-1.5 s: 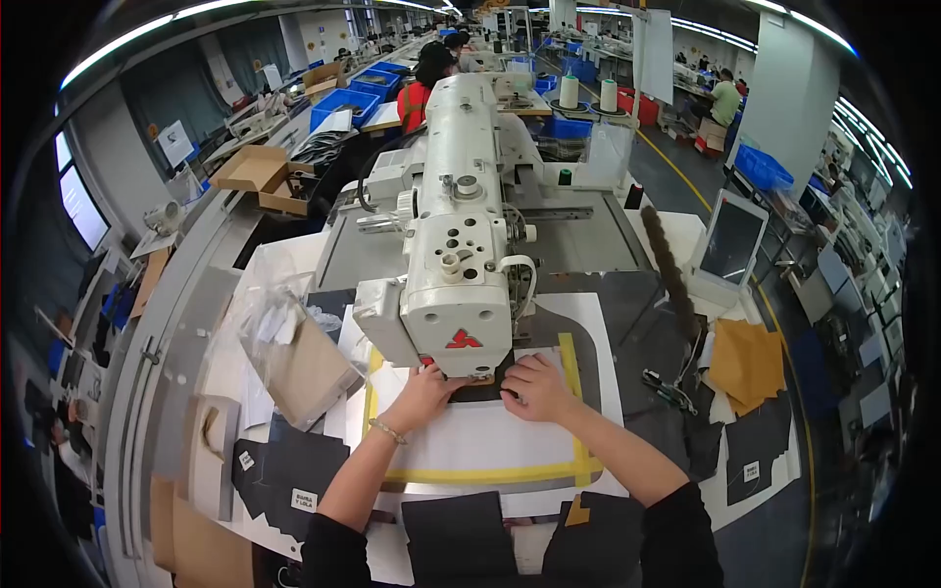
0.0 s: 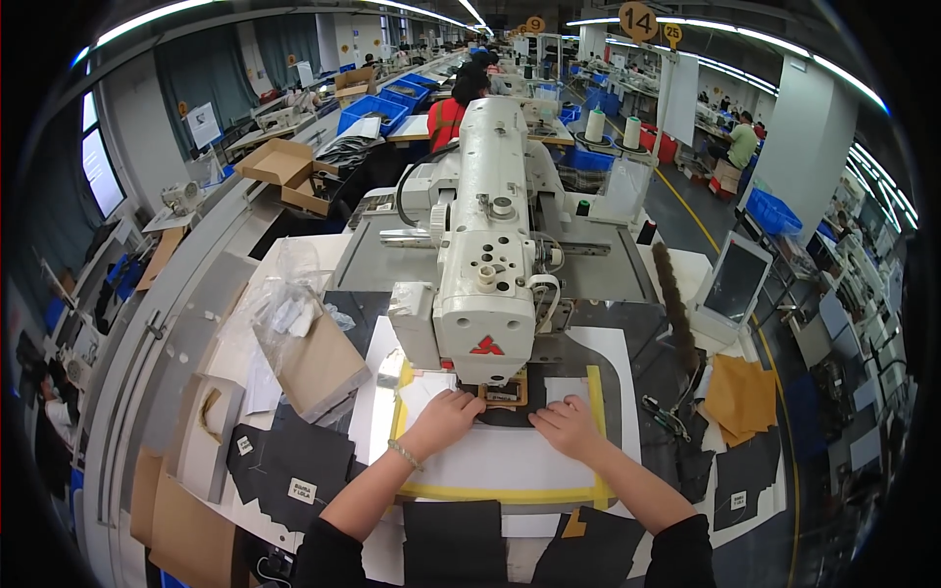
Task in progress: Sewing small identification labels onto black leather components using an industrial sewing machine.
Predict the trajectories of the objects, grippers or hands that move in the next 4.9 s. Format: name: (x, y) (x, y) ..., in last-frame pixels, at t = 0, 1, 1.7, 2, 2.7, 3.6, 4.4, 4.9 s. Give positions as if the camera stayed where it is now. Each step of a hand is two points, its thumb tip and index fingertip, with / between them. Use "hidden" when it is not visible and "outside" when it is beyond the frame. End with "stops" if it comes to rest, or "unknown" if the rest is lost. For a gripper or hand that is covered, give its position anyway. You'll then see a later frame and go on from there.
black leather piece with sewn label: (506, 413) (467, 492) (460, 495) (458, 496) (448, 464) (447, 481) (460, 498) (461, 499)
black thread snips on a cord: (662, 416) (661, 414) (520, 447) (508, 440) (554, 430) (590, 425) (598, 419) (598, 421)
left hand: (471, 414)/(477, 411) (483, 539)/(495, 532) (474, 543)/(488, 533) (473, 542)/(488, 533) (425, 469)/(407, 481) (450, 511)/(450, 503) (469, 547)/(489, 532) (474, 551)/(490, 537)
right hand: (543, 425)/(536, 418) (660, 426)/(669, 419) (527, 457)/(506, 434) (525, 446)/(499, 430) (557, 441)/(551, 419) (579, 437)/(581, 412) (603, 432)/(609, 414) (606, 432)/(612, 413)

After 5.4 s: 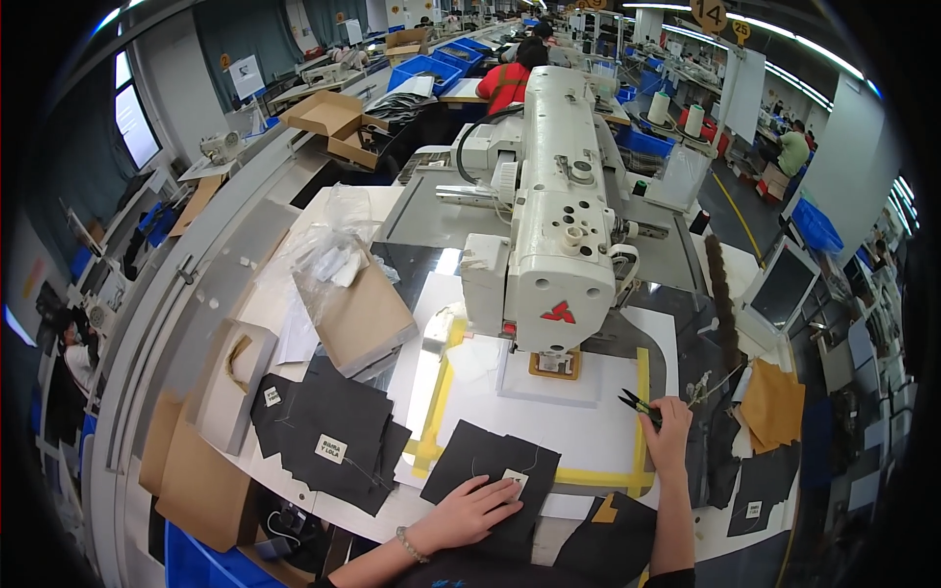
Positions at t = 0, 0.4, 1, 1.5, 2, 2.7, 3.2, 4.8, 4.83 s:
black leather piece with sewn label: (493, 469) (492, 471) (502, 513) (501, 469) (505, 463) (527, 479) (540, 466) (551, 491) (551, 491)
black thread snips on a cord: (640, 406) (637, 402) (641, 405) (647, 410) (647, 410) (649, 412) (645, 464) (587, 491) (587, 492)
left hand: (492, 521)/(520, 503) (486, 523)/(515, 506) (472, 497)/(490, 479) (507, 447)/(513, 425) (493, 477)/(498, 433) (520, 487)/(518, 474) (544, 473)/(536, 453) (563, 490)/(557, 475) (563, 490)/(557, 475)
right hand: (643, 420)/(653, 409) (641, 416)/(647, 407) (640, 418)/(646, 404) (516, 466)/(514, 464) (529, 457)/(529, 469) (647, 428)/(661, 421) (632, 470)/(649, 455) (589, 495)/(588, 480) (589, 495)/(587, 480)

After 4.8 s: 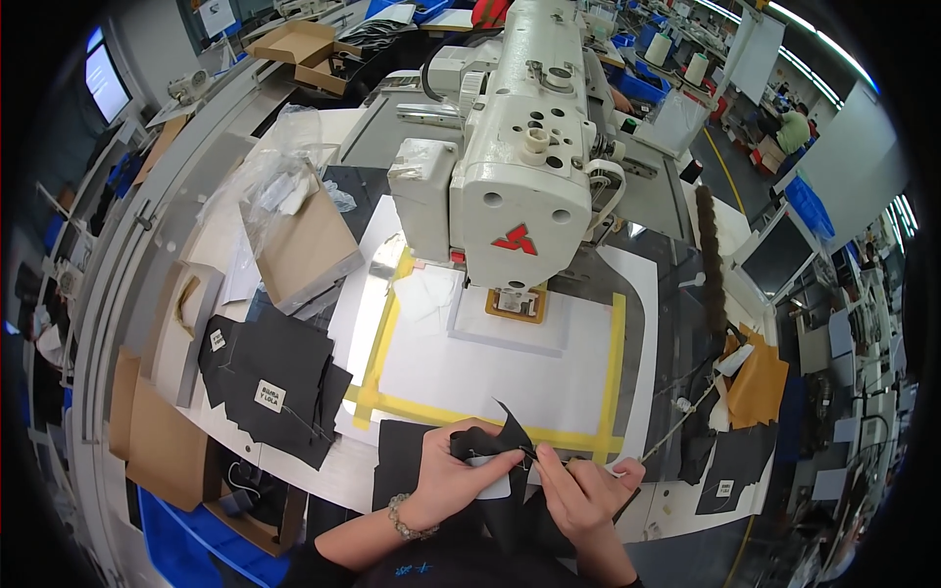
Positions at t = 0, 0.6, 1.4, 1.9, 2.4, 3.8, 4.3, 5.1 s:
black thread snips on a cord: (544, 462) (551, 466) (546, 461) (546, 463) (548, 465) (549, 469) (558, 471) (592, 454)
left hand: (517, 456)/(510, 437) (515, 459)/(507, 435) (518, 458)/(508, 432) (518, 460)/(506, 437) (521, 462)/(509, 438) (525, 466)/(517, 439) (518, 456)/(508, 424) (535, 477)/(527, 432)
right hand: (547, 463)/(545, 447) (544, 471)/(554, 450) (540, 472)/(552, 447) (541, 472)/(551, 449) (540, 473)/(552, 448) (550, 468)/(555, 454) (554, 475)/(564, 459) (547, 459)/(568, 468)

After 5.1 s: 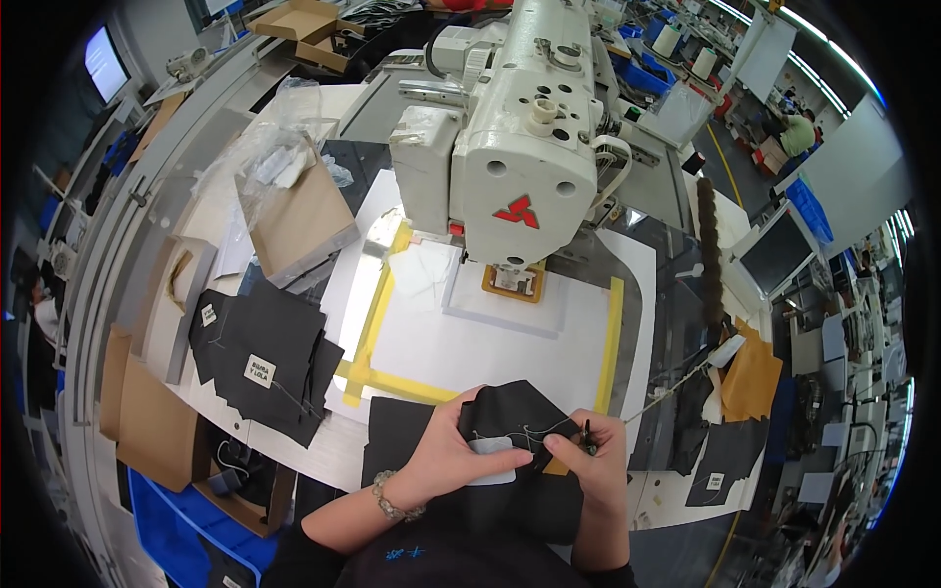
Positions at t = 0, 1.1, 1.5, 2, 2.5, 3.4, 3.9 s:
black thread snips on a cord: (588, 438) (567, 469) (562, 459) (558, 456) (549, 453) stops
right hand: (542, 441)/(563, 451) (542, 474)/(575, 431) (550, 464)/(575, 431) (547, 460)/(567, 435) (549, 457)/(558, 434) (551, 461)/(565, 437) (545, 458)/(555, 441)

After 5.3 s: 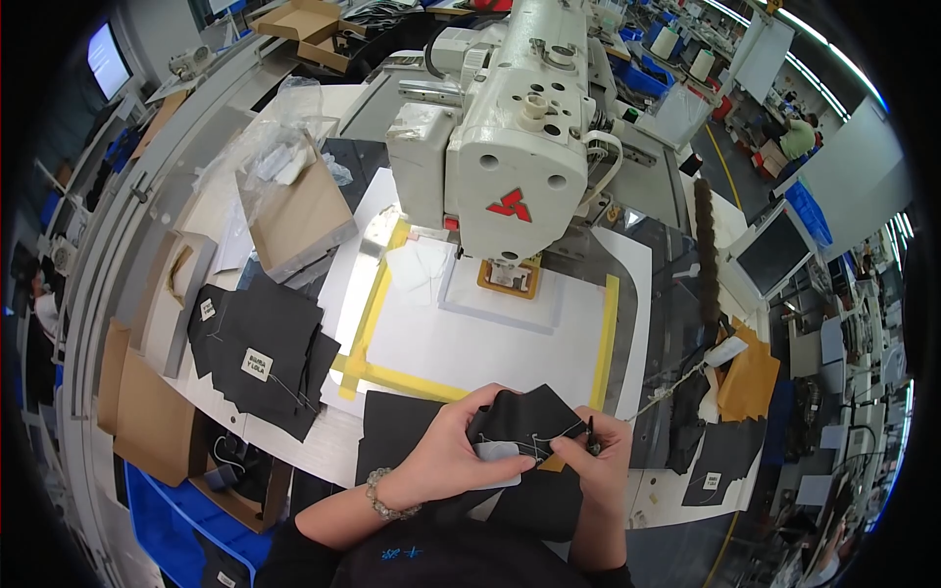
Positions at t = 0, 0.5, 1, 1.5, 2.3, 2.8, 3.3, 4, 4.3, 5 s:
black leather piece with sewn label: (518, 437) (512, 409) (518, 415) (528, 409) stops
black thread snips on a cord: (591, 438) (616, 426) (547, 441) (544, 438) stops
left hand: (532, 462)/(528, 411) (505, 427)/(492, 417) (522, 428)/(517, 423) (520, 430)/(499, 429) (521, 435)/(505, 401) (525, 437)/(508, 399) (520, 438)/(507, 396) (520, 437)/(503, 388) stops
right hand: (549, 446)/(554, 425) (600, 424)/(625, 394) (539, 451)/(560, 423) (534, 449)/(551, 422) (539, 449)/(554, 424) (543, 448)/(555, 426) (548, 438)/(543, 423) (537, 447)/(552, 422) stops

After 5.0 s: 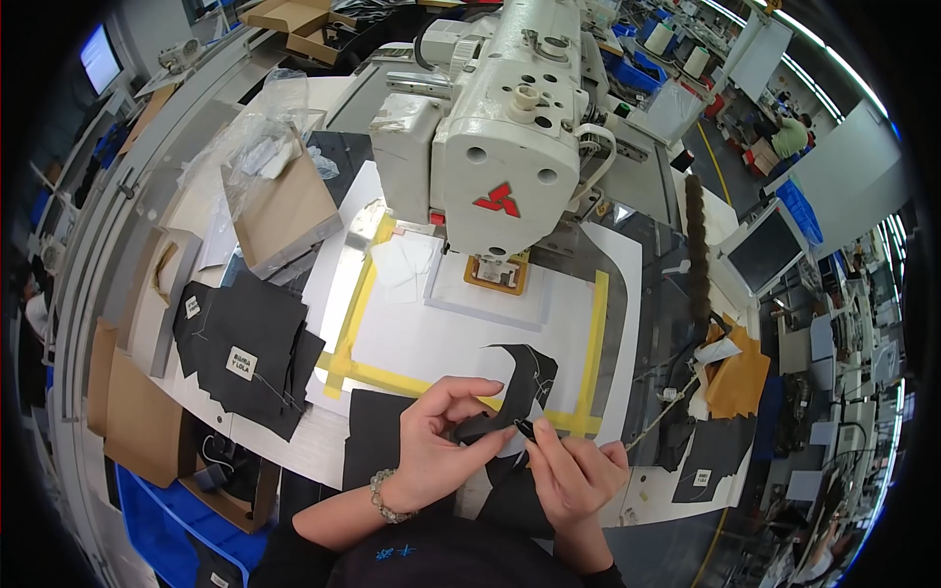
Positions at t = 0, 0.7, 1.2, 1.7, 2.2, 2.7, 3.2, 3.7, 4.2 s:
black leather piece with sewn label: (515, 409) (513, 410) (512, 412) (514, 412) (514, 415) (510, 426) (518, 427) (496, 402) (498, 405)
black thread snips on a cord: (529, 432) (527, 431) (538, 441) (536, 437) (544, 442) (570, 443) (586, 432) (540, 436) (540, 437)
left hand: (508, 431)/(495, 382) (509, 434)/(497, 386) (514, 442)/(493, 381) (514, 442)/(494, 382) (514, 440)/(497, 382) (517, 443)/(508, 378) (522, 449)/(512, 367) (512, 425)/(482, 346) (514, 428)/(485, 350)
right hand: (528, 444)/(540, 420) (536, 440)/(532, 421) (528, 445)/(543, 425) (529, 447)/(544, 425) (535, 447)/(553, 430) (538, 439)/(575, 411) (538, 436)/(564, 445) (532, 446)/(550, 411) (539, 444)/(554, 416)

